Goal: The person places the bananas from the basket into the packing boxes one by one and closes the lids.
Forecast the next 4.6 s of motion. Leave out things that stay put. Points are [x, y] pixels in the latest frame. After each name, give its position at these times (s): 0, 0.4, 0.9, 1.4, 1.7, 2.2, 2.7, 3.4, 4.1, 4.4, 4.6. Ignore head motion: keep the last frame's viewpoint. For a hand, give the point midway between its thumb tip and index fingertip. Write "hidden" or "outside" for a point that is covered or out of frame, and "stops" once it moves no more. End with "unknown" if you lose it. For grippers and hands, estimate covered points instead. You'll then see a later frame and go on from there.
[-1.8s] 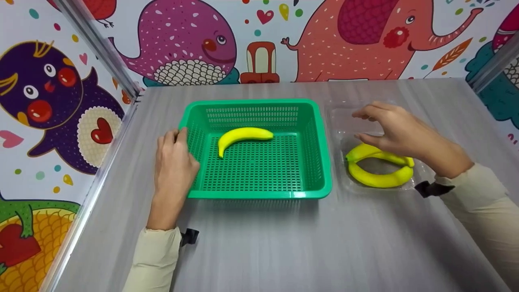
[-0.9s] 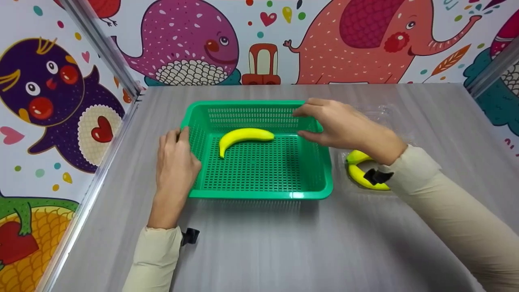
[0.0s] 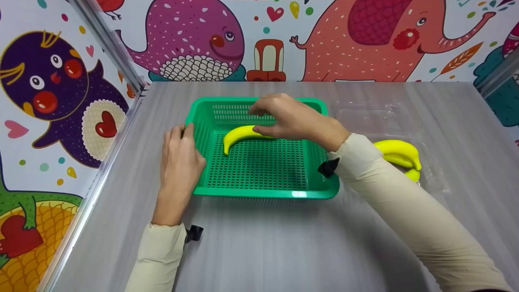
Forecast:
yellow banana: [246, 131] [246, 131] [246, 131] [245, 132] [245, 132] [245, 136] [247, 138] [244, 138] [246, 130] [246, 126] [253, 123]
right hand: [250, 128] [247, 131] [252, 132] [256, 136] [257, 138] [256, 138] [256, 138] [254, 140] [258, 135] [259, 132] [265, 130]

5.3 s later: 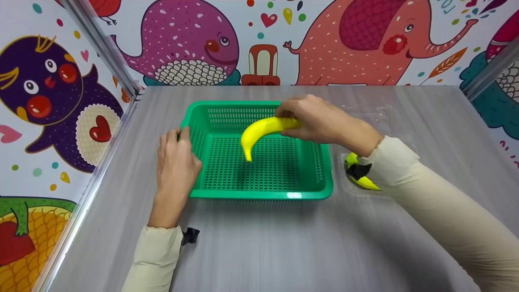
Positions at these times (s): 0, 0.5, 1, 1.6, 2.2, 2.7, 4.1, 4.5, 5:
yellow banana: [266, 126] [288, 128] [314, 134] [345, 141] [368, 150] [376, 160] [374, 166] [379, 167] [379, 167]
left hand: [187, 140] [187, 141] [186, 140] [186, 141] [186, 141] [185, 142] [185, 140] [213, 138] [286, 119]
right hand: [279, 132] [299, 133] [325, 141] [354, 150] [378, 160] [390, 171] [390, 173] [403, 159] [417, 142]

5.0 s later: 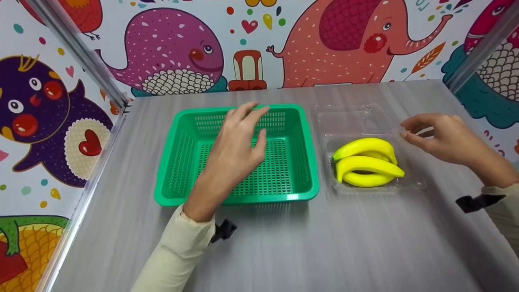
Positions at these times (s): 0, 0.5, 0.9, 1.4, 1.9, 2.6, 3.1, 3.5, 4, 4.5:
clear plastic clamshell box: [360, 144] [360, 144] [360, 144] [360, 144] [361, 142] [363, 140] [364, 137] [366, 134] [368, 134] [368, 139]
left hand: [268, 123] [327, 106] [335, 121] [334, 121] [334, 128] [338, 127] [332, 120] [330, 121] [331, 118] [329, 125]

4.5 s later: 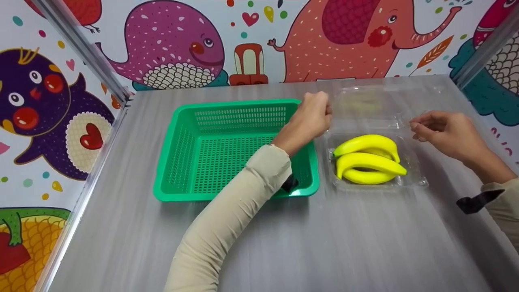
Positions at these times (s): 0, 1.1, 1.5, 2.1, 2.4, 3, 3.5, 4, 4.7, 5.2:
clear plastic clamshell box: [369, 135] [374, 154] [376, 157] [376, 160] [377, 160] [375, 160] stops
left hand: [330, 121] [333, 144] [334, 151] [332, 165] [331, 173] [353, 212] [341, 192] stops
right hand: [409, 130] [422, 143] [425, 149] [422, 163] [422, 164] [425, 174] [420, 181] [421, 187] [415, 190] [413, 189]

